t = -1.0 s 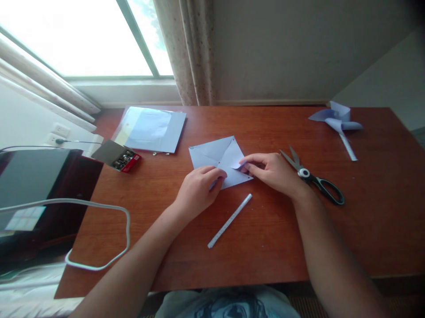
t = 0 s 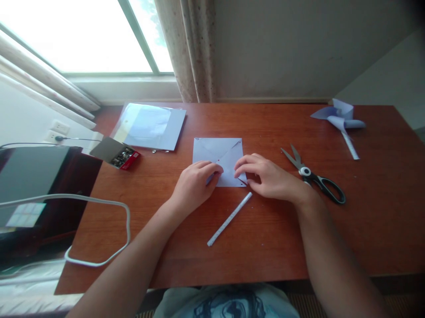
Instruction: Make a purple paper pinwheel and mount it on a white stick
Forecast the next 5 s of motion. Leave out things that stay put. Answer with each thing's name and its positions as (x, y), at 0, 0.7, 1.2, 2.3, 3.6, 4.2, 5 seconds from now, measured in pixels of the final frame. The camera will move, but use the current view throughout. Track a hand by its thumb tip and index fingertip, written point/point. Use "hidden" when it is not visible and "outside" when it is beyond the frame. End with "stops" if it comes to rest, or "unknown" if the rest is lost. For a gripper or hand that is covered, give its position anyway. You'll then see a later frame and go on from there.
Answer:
left hand: (217, 173)/(222, 176) (216, 173)/(221, 175) (217, 174)/(221, 174) (214, 171)/(219, 174) (214, 189)/(219, 194) stops
right hand: (250, 179)/(234, 179) (237, 180)/(233, 183) (227, 171)/(224, 163) (230, 171)/(223, 164) (234, 174)/(222, 164) (237, 176)/(227, 162) (230, 162)/(209, 154)

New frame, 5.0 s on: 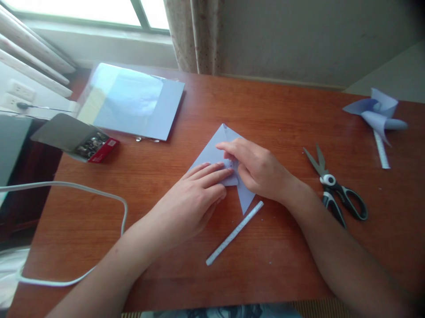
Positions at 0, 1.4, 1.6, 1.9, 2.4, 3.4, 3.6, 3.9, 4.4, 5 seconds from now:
right hand: (241, 163)/(216, 151) (238, 161)/(227, 156) (256, 171)/(242, 158) (283, 181)/(273, 164) (268, 169)/(271, 150) (240, 175)/(230, 171) (240, 176)/(230, 172) (241, 173)/(232, 168) (247, 166)/(242, 167) (247, 166)/(245, 171)

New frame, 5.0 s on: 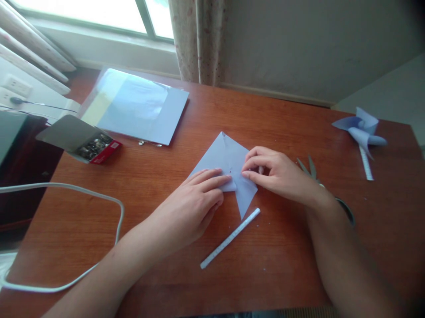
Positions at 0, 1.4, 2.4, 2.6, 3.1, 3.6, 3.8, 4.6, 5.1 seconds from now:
right hand: (245, 173)/(243, 178) (234, 169)/(235, 172) (234, 144)/(229, 134) (230, 145)/(225, 137) (229, 136)/(225, 138) (238, 143)/(232, 142) (240, 146)/(235, 148) (239, 172)/(235, 173) (240, 169)/(237, 172)

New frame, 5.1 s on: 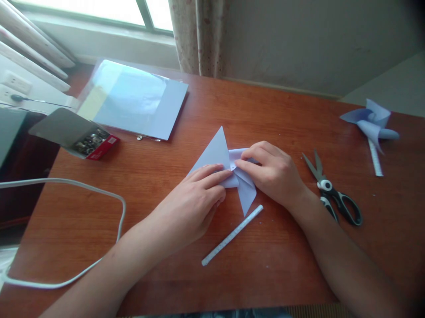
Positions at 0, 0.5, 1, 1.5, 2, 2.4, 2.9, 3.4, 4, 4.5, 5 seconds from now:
right hand: (242, 165)/(238, 168) (243, 166)/(238, 168) (231, 161)/(238, 164) (232, 161)/(241, 159) (233, 160)/(242, 158) (233, 160)/(241, 158) (232, 161)/(241, 163) (231, 158)/(233, 149) (231, 154)/(236, 152) (236, 158)/(236, 160) (248, 169)/(244, 171)

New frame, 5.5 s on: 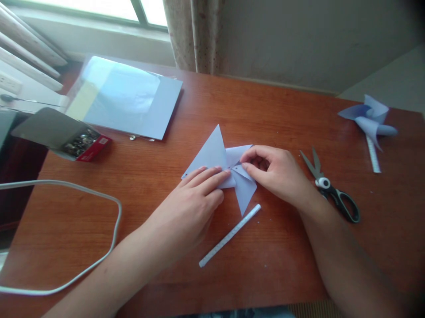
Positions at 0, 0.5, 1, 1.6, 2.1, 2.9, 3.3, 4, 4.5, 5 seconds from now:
right hand: (245, 166)/(241, 167) (242, 165)/(238, 168) (245, 170)/(241, 169) (250, 178)/(243, 173) (249, 177)/(245, 167) (243, 178)/(240, 168) (243, 178)/(239, 168) (241, 180)/(234, 171) (240, 181)/(233, 172) (242, 180)/(231, 167)

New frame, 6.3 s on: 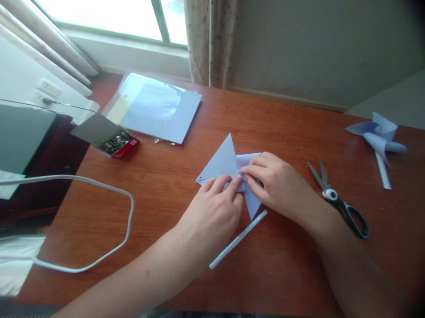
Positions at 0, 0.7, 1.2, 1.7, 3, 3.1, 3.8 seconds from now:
purple pinwheel paper: (238, 173) (243, 183) (236, 174) stops
left hand: (239, 205)/(236, 204) (239, 203)/(239, 195) (240, 205)/(235, 204) stops
right hand: (245, 175)/(240, 177) (196, 172)/(205, 179) (234, 167)/(227, 165) (244, 169)/(240, 171) stops

